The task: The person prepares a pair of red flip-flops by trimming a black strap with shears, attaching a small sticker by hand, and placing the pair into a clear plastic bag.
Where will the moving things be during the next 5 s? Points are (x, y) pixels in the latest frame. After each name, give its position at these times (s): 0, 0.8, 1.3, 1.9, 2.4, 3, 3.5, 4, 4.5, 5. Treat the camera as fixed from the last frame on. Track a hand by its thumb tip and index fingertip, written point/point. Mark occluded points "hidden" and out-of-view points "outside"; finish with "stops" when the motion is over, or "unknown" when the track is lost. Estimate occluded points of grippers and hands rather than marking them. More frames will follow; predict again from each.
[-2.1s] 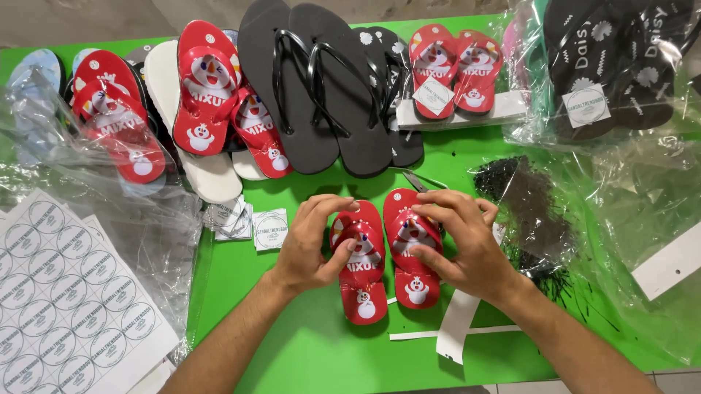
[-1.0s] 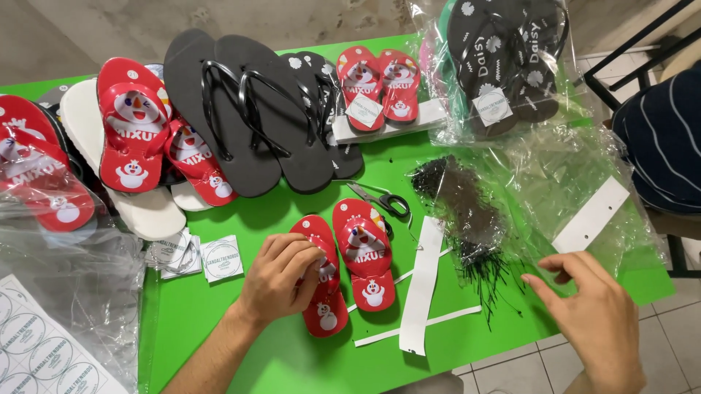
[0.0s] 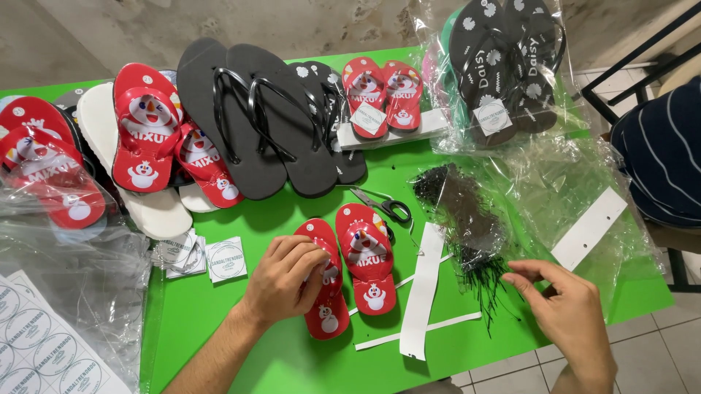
bag of black tag strings: (464, 222) (456, 219) (445, 217) (448, 215) (447, 218) (452, 223) (454, 222) stops
left hand: (318, 263)/(325, 259) (325, 264)/(332, 255) (325, 265)/(330, 256) (324, 266)/(331, 259) (322, 267)/(331, 260) (324, 265)/(331, 260) (378, 313)/(383, 301) (453, 319)/(428, 301) (439, 304)/(432, 290) (417, 298)/(416, 282)
right hand: (508, 286)/(508, 266) (492, 241)/(490, 242) (437, 252)/(441, 242) (449, 301)/(434, 303) (489, 267)/(481, 263) (486, 278)/(462, 257) (475, 310)/(462, 299) (469, 267)/(451, 260) (462, 273)/(449, 262) (442, 296)/(437, 274)

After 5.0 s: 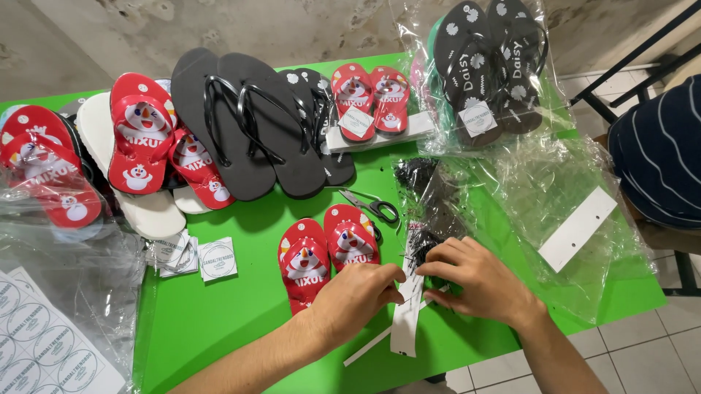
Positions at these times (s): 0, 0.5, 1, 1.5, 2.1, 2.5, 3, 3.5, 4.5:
single black tag string: hidden hidden hidden (330, 280) (345, 274) (348, 266) (340, 258) (333, 256) hidden
left hand: (399, 297)/(398, 282) (373, 310)/(375, 319) (365, 363)/(345, 351) (326, 286)/(318, 288) (335, 275)/(331, 281) (337, 268)/(330, 275) (312, 259)/(312, 269) (311, 259)/(300, 267) (313, 255)/(309, 258)
right hand: (424, 295)/(418, 273) (422, 273)/(418, 265) (438, 264)/(431, 255) (463, 272)/(439, 253) (426, 316)/(412, 274) (359, 275)/(366, 271) (367, 253)/(368, 257) (359, 254)/(371, 258) (341, 266)/(336, 259)

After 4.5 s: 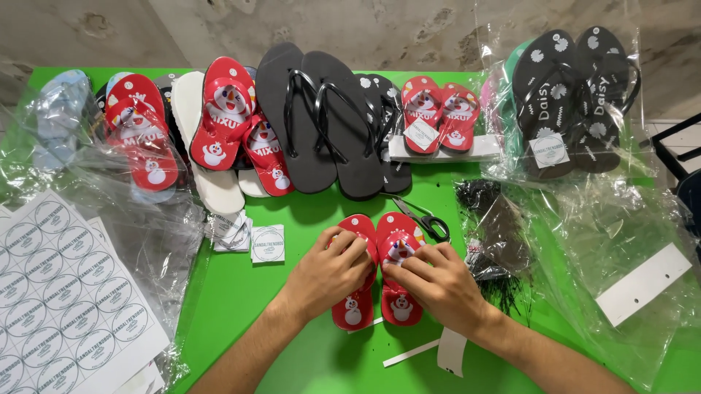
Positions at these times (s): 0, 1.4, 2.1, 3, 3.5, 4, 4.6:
left hand: (366, 258)/(361, 260) (382, 281)/(386, 279) (385, 274)/(379, 277) (382, 275)/(379, 272) (382, 275)/(379, 275) (384, 275)/(377, 280) (387, 275)/(376, 286)
right hand: (393, 274)/(389, 266) (407, 269)/(403, 257) (396, 279)/(399, 268) (395, 277)/(395, 268) stops

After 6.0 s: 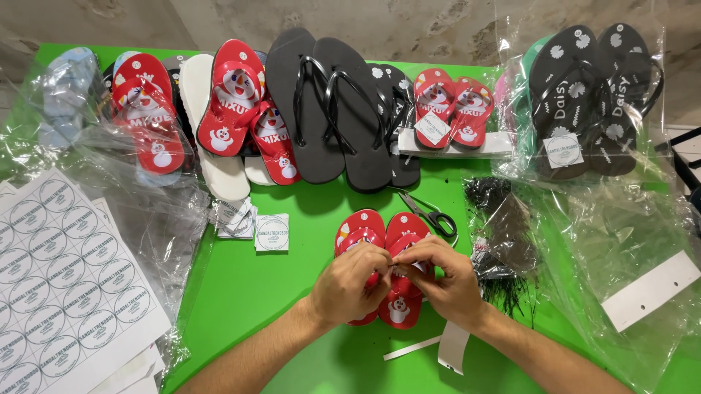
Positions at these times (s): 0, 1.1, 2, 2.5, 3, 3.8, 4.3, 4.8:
clear plastic bag with white header: (618, 257) (623, 259) (640, 266) (522, 223) (408, 201) (409, 203) (401, 211) (411, 215)
left hand: (385, 269)/(384, 272) (380, 270)/(383, 267) (385, 276)/(387, 277) (409, 303)/(399, 265) (357, 273)/(336, 214) (368, 248)/(341, 193) (359, 254)/(342, 205) (375, 257)/(357, 227)
right hand: (401, 268)/(399, 260) (590, 302)/(620, 280) (648, 298)/(680, 277) (636, 161)/(661, 166) (492, 183)/(483, 178) (455, 248)/(467, 195) (441, 257)/(446, 216) (440, 263)/(452, 227)

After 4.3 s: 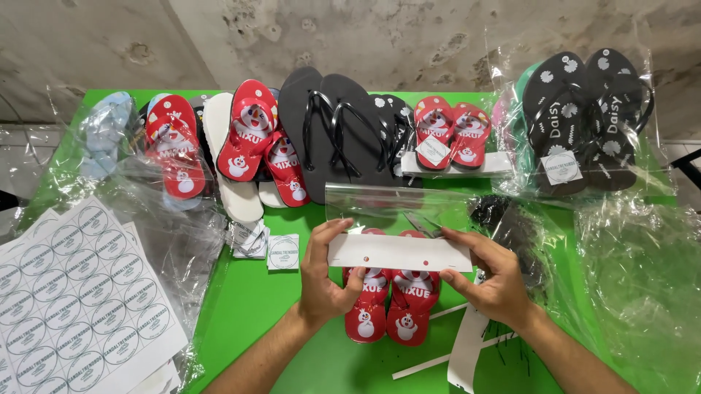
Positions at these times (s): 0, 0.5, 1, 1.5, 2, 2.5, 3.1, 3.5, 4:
clear plastic bag with white header: (399, 228) (406, 231) (413, 234) (419, 234) (428, 239) (431, 239) (445, 257) (441, 255) (439, 251)
left hand: (363, 270)/(346, 224) (377, 271)/(360, 244) (388, 283)/(371, 255) (398, 295)/(378, 266) (402, 299)/(388, 267) (400, 298)/(390, 268) (403, 303)/(399, 279) (402, 303)/(400, 277) (400, 301)/(394, 271)
right hand: (442, 272)/(446, 233) (441, 278)/(450, 242) (456, 259)/(471, 225) (450, 290)/(441, 291) (441, 279)/(424, 249) (447, 291)/(431, 264) (441, 313)/(448, 284) (443, 314)/(454, 289) (457, 318)/(453, 277)

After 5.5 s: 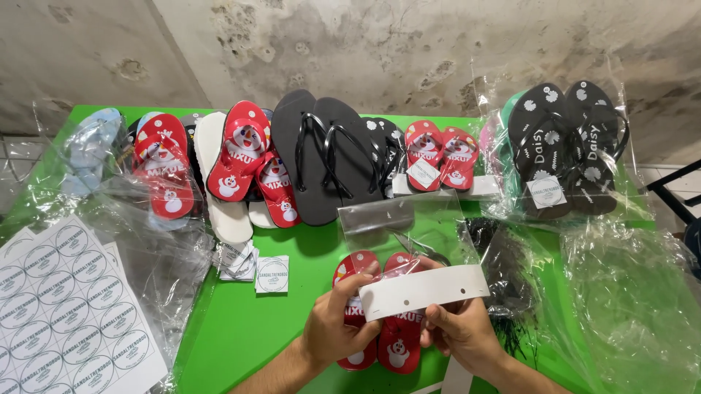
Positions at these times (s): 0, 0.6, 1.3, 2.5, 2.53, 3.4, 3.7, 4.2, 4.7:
clear plastic bag with white header: (411, 254) (401, 244) (397, 231) (406, 253) (406, 253) (373, 282) (378, 297) (405, 296) (397, 294)
left hand: (375, 316)/(368, 277) (359, 293)/(348, 266) (348, 277)/(335, 258) (355, 290)/(345, 268) (355, 290)/(341, 267) (317, 326)/(390, 254) (319, 365)/(401, 254) (357, 374)/(405, 272) (365, 361)/(407, 272)
right hand: (429, 309)/(424, 262) (411, 315)/(413, 310) (444, 293)/(450, 282) (459, 282)/(466, 292) (460, 283)/(466, 293) (421, 315)/(436, 291) (434, 304)/(440, 299) (454, 312)/(465, 309) (439, 306)/(454, 302)

